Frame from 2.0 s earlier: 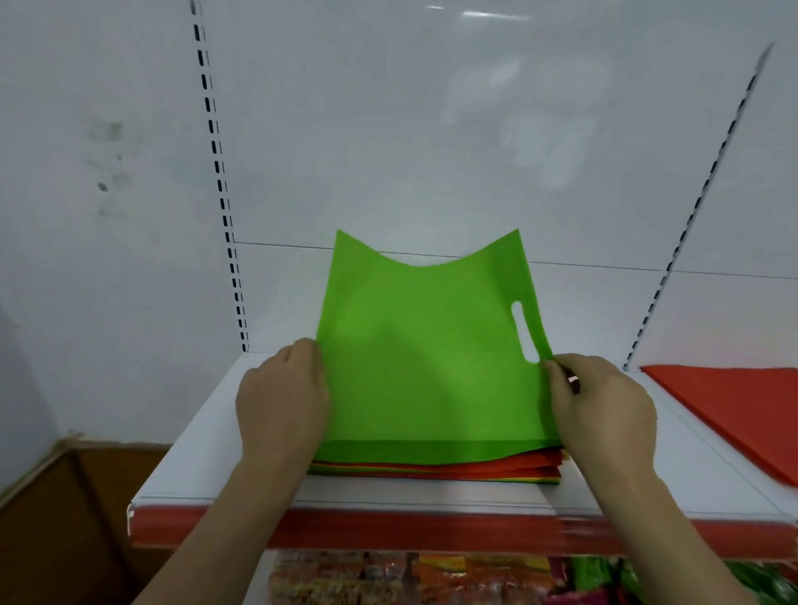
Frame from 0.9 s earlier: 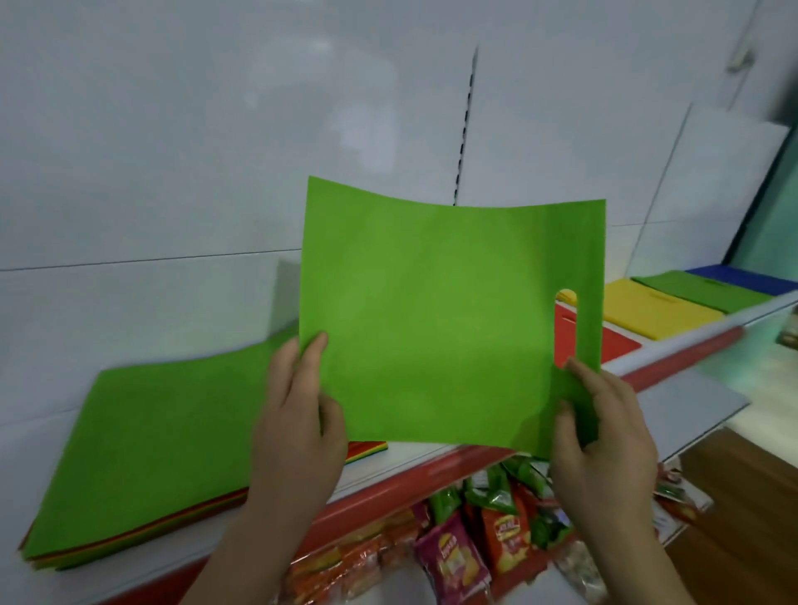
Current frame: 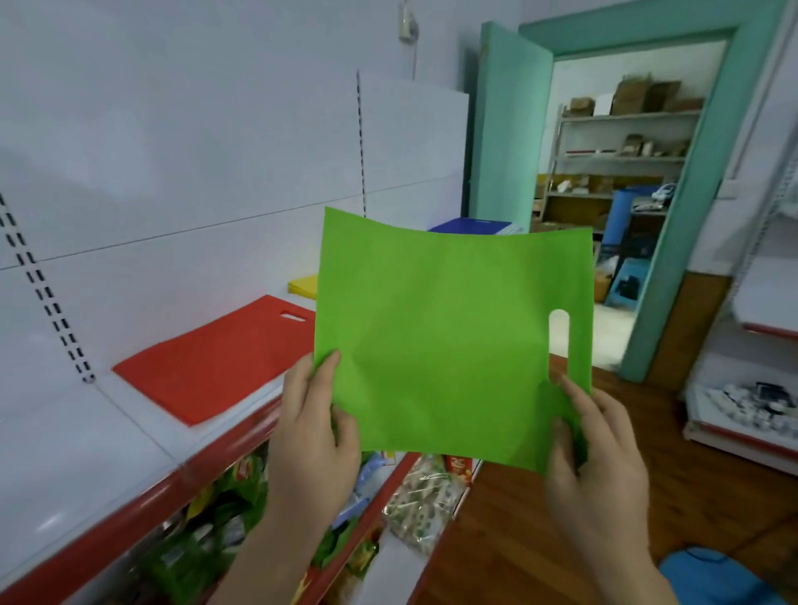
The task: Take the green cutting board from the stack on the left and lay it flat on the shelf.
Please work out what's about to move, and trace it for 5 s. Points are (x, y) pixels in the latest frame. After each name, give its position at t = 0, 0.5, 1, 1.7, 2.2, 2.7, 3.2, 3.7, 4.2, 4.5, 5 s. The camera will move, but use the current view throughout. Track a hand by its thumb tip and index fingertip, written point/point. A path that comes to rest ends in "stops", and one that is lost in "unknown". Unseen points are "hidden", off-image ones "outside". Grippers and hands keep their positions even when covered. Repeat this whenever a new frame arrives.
green cutting board (flat sheet with handle slot): (449, 343) (502, 283) (549, 270) (483, 238) (435, 247) (417, 265) stops
left hand: (339, 411)/(339, 355) (431, 305)/(427, 272) (501, 279)/(498, 254) (466, 250)/(457, 234) (441, 254)/(427, 240) (427, 262)/(413, 257) (423, 263)/(423, 270) (429, 257)/(423, 265) (460, 240)/(443, 241) (471, 252)/(456, 251) (493, 279)/(476, 277)
right hand: (558, 428)/(564, 377) (565, 329)/(570, 291) (601, 299)/(610, 269) (539, 243)/(537, 227) (491, 233)/(485, 223) (465, 239)/(458, 235) (463, 240)/(460, 241) (460, 239)/(457, 237) (473, 229)/(462, 224) (478, 236)/(458, 234) (484, 256)/(456, 251)

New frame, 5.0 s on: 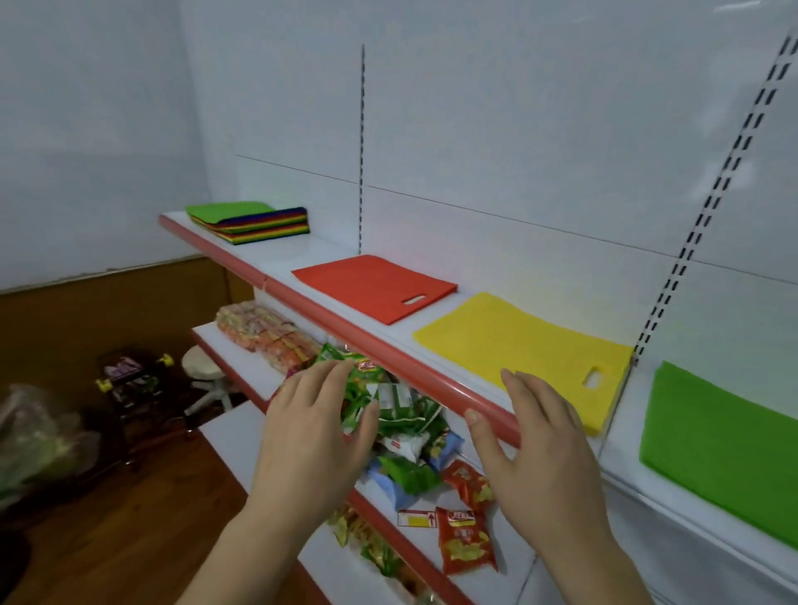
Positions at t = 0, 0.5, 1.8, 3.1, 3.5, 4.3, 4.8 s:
green cutting board (flat sheet with handle slot): (231, 211) (231, 211) (231, 211) (235, 211) (232, 191) (230, 175) (230, 191)
left hand: (378, 403)/(353, 358) (200, 350)/(180, 323) (140, 220)/(142, 213) (216, 205)/(210, 203) (211, 191)/(205, 192) (209, 190)/(215, 180) (220, 201)/(229, 188)
right hand: (477, 408)/(502, 373) (266, 338)/(309, 308) (191, 224)/(212, 220) (249, 216)/(252, 219) (242, 198)/(244, 201) (220, 197)/(234, 183) (195, 222)/(206, 207)

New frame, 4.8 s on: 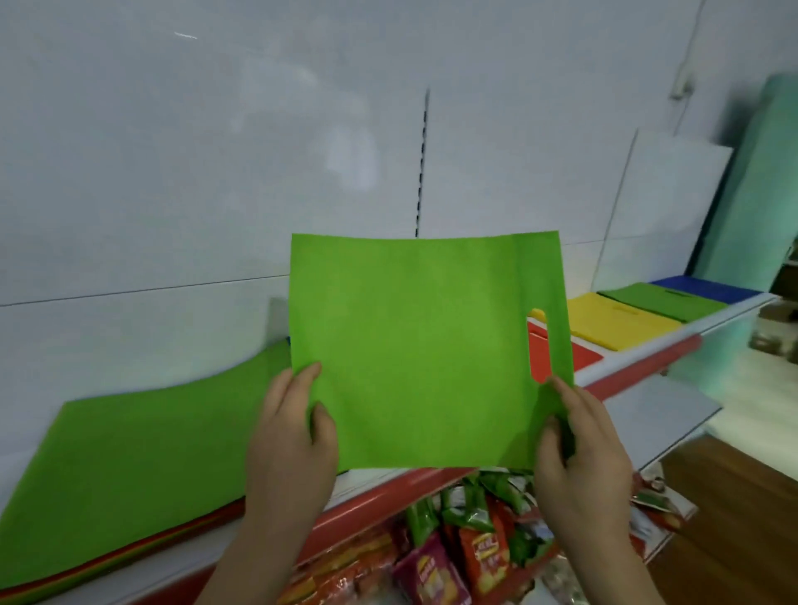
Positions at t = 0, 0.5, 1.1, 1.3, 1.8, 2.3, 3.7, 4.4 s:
green cutting board (flat sheet with handle slot): (426, 352) (735, 386) outside outside outside (684, 288) (607, 328) (588, 319)
left hand: (317, 406)/(318, 365) (623, 399)/(632, 355) (741, 358)/(744, 326) (755, 342)/(755, 313) (761, 315)/(756, 294) (689, 288)/(679, 270) (658, 305)/(645, 312) (693, 299)/(674, 293)
right hand: (552, 418)/(553, 378) outside outside outside outside (778, 297)/(773, 284) (697, 299)/(692, 304) (706, 293)/(697, 282)

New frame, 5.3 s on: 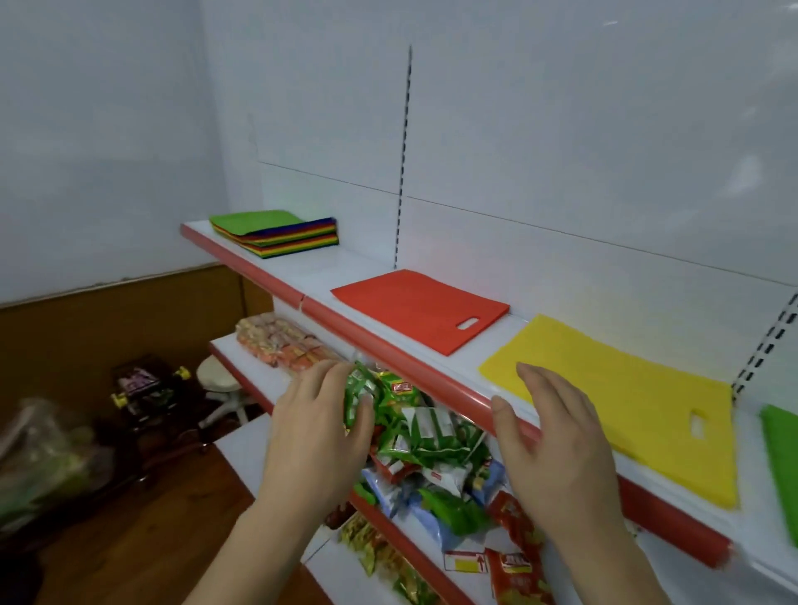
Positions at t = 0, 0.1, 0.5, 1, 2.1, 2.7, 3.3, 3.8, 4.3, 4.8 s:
green cutting board (flat sheet with handle slot): (256, 221) (256, 221) (256, 221) (256, 221) (264, 229) (268, 222) (258, 196) (269, 197) (268, 229) (287, 333)
left hand: (369, 396)/(353, 363) (331, 378)/(318, 349) (261, 306)/(251, 289) (179, 263)/(174, 255) (238, 224)/(231, 221) (236, 214)/(237, 218) (226, 196)/(237, 192) (241, 204)/(248, 191) (260, 225)/(269, 212) (304, 304)/(318, 282)
right hand: (499, 403)/(517, 370) (451, 382)/(469, 353) (343, 299)/(357, 284) (253, 258)/(268, 248) (273, 221)/(291, 216) (281, 229)/(282, 231) (256, 210)/(267, 205) (256, 223)/(263, 211) (221, 272)/(230, 257) (163, 442)/(168, 417)

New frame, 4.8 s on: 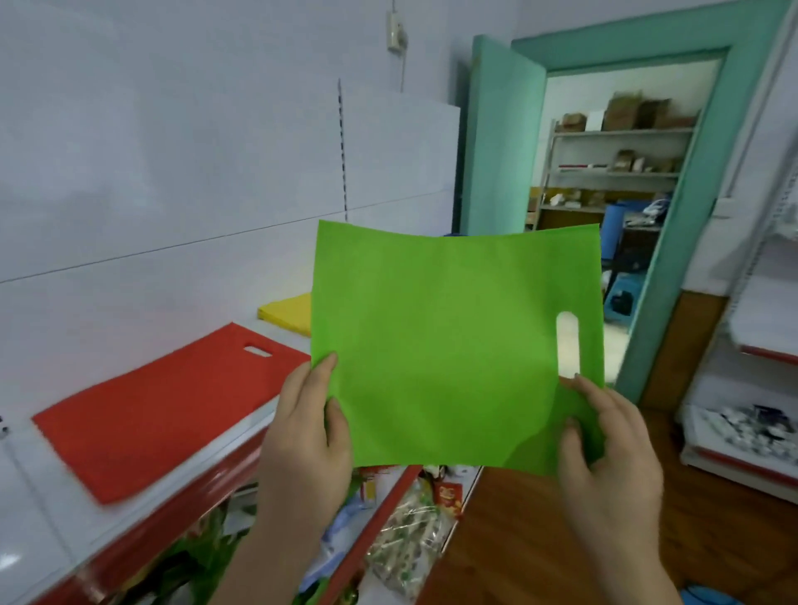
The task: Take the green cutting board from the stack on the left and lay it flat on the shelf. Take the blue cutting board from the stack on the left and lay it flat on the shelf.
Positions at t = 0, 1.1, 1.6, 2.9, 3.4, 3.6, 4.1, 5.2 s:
green cutting board (flat sheet with handle slot): (455, 349) (526, 245) (443, 245) (412, 275) (410, 275) (410, 275) (410, 275) hidden
left hand: (327, 405)/(331, 360) (483, 264)/(477, 245) (427, 262)/(415, 248) (417, 277)/(408, 289) (430, 263)/(417, 264) (433, 269)/(423, 266) (448, 313)/(428, 308) unknown
right hand: (569, 423)/(575, 376) (583, 265)/(582, 249) (495, 243)/(488, 232) (452, 255)/(454, 262) (454, 247)/(447, 241) (454, 248)/(442, 246) (451, 275)/(429, 266) outside

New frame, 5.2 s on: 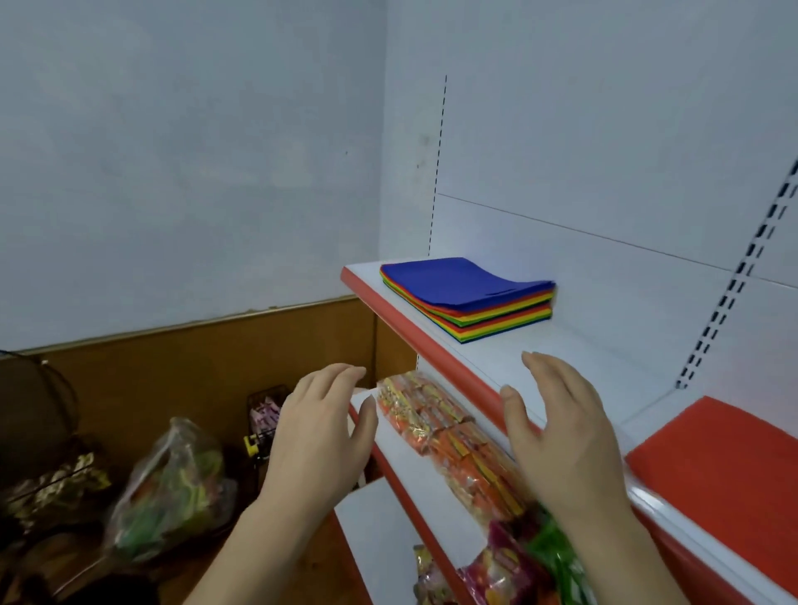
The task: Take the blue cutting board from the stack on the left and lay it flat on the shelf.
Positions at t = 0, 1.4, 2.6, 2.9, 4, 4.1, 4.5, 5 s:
blue cutting board (flat sheet with handle slot): (459, 282) (454, 288) (457, 238) (469, 239) hidden hidden hidden hidden
left hand: (372, 398)/(366, 366) (421, 269)/(410, 268) (409, 225)/(409, 226) (414, 225)/(421, 220) outside unknown
right hand: (508, 391)/(523, 357) (482, 293)/(501, 305) (483, 265)/(496, 245) (487, 274)/(495, 264) unknown

